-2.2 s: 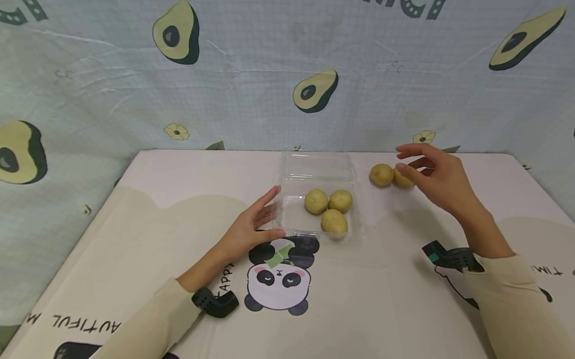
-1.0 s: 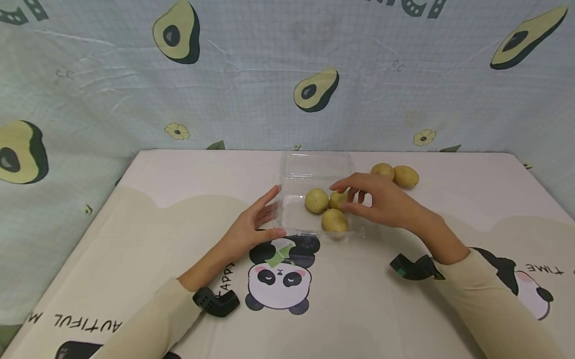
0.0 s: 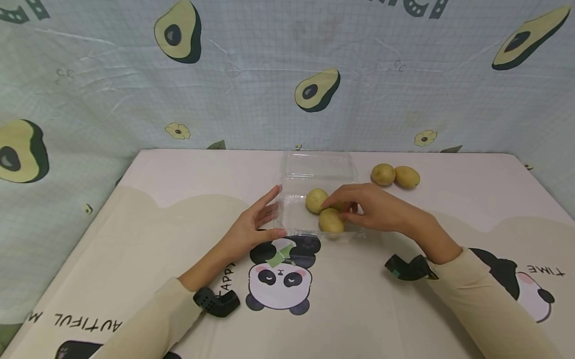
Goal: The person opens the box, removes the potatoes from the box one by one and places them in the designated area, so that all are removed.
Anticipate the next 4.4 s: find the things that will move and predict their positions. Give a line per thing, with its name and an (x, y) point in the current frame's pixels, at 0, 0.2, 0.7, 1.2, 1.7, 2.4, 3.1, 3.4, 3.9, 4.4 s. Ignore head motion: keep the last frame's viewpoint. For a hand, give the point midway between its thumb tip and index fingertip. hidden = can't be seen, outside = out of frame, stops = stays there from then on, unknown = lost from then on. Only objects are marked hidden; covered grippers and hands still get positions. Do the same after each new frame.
yellow potato: (332, 221) (329, 221) (325, 221) (323, 222) (315, 222) (308, 220) (300, 218) (300, 217) (300, 216) (311, 198)
right hand: (328, 213) (326, 215) (324, 218) (321, 220) (314, 221) (301, 222) (292, 217) (294, 219) (293, 219) (304, 202)

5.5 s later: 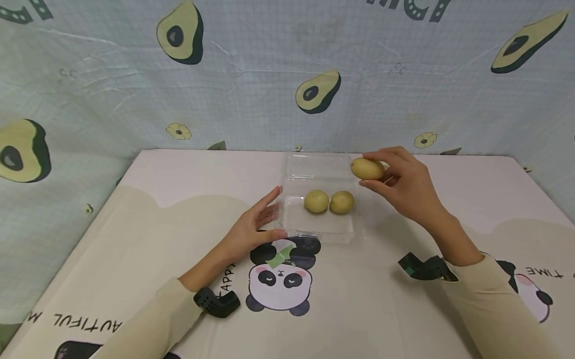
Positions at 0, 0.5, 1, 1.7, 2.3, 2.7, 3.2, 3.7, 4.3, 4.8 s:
yellow potato: (367, 169) (394, 164) (416, 160) (437, 163) (438, 175) (432, 180) stops
right hand: (359, 172) (387, 167) (408, 162) (429, 163) (432, 173) (425, 178) stops

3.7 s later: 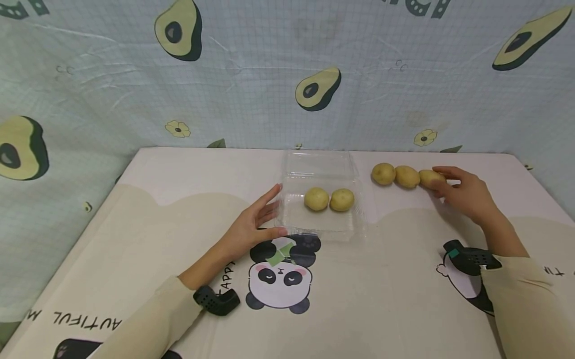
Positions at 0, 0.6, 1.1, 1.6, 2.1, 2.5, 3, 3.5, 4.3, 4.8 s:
right hand: (428, 173) (427, 172) (426, 172) (429, 170) (433, 166) (428, 155) (389, 149) (340, 173) (314, 192) (310, 197)

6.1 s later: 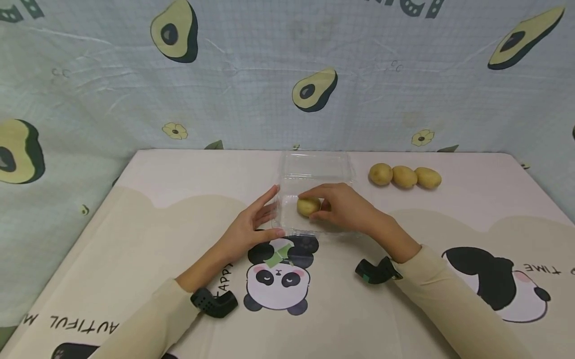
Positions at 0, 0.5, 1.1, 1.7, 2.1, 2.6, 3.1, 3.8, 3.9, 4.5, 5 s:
yellow potato: (309, 206) (308, 209) (310, 210) (310, 199) (325, 189) (353, 179) (375, 177) (386, 184) (386, 186) (385, 195) (385, 195)
right hand: (301, 209) (299, 213) (301, 212) (304, 203) (319, 193) (348, 183) (368, 180) (381, 187) (380, 188) (379, 197) (379, 197)

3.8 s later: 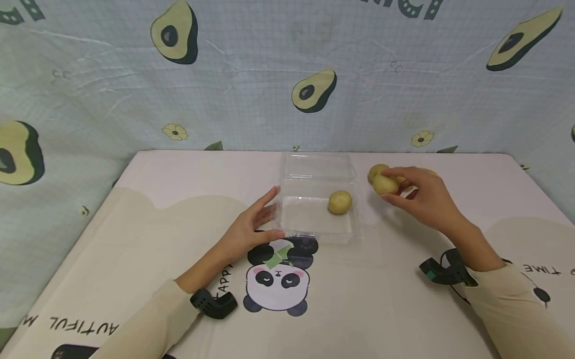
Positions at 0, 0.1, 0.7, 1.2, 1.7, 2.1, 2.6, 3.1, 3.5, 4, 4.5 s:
right hand: (380, 187) (379, 189) (379, 197) (379, 197) (379, 195) (380, 195) (380, 195) (381, 194) (385, 189) (378, 181) (351, 187)

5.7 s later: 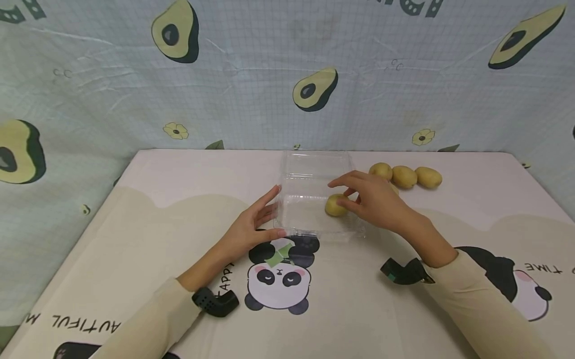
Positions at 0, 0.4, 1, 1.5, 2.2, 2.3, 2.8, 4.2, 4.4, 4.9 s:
yellow potato: (337, 205) (334, 207) (330, 208) (330, 209) (330, 209) (330, 208) (333, 201) (374, 177) (380, 176) (395, 176)
right hand: (330, 195) (329, 199) (322, 205) (322, 210) (322, 212) (322, 211) (325, 204) (368, 181) (373, 180) (387, 180)

